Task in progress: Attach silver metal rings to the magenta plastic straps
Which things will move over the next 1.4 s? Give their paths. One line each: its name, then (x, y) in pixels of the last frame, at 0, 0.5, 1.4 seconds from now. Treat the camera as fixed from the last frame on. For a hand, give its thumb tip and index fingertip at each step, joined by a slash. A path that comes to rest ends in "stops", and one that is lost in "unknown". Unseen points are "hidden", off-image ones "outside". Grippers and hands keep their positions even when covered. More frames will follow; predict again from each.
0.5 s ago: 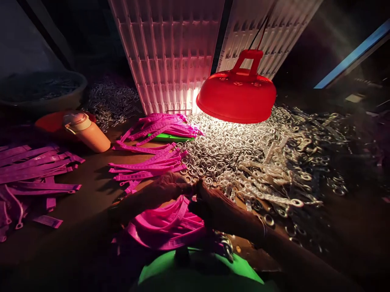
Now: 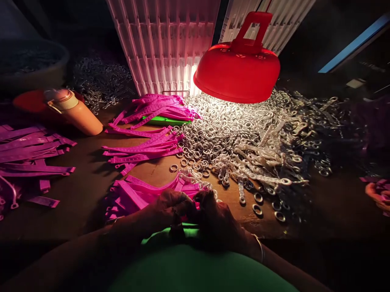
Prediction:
magenta plastic strap: (149, 191) (153, 191) (160, 190)
silver metal ring: (197, 203) (189, 199) hidden
left hand: (196, 202)/(191, 217) (202, 202)/(190, 218) (162, 157)/(164, 153)
right hand: (192, 217)/(194, 208) (192, 221)/(189, 208) (225, 174)/(219, 162)

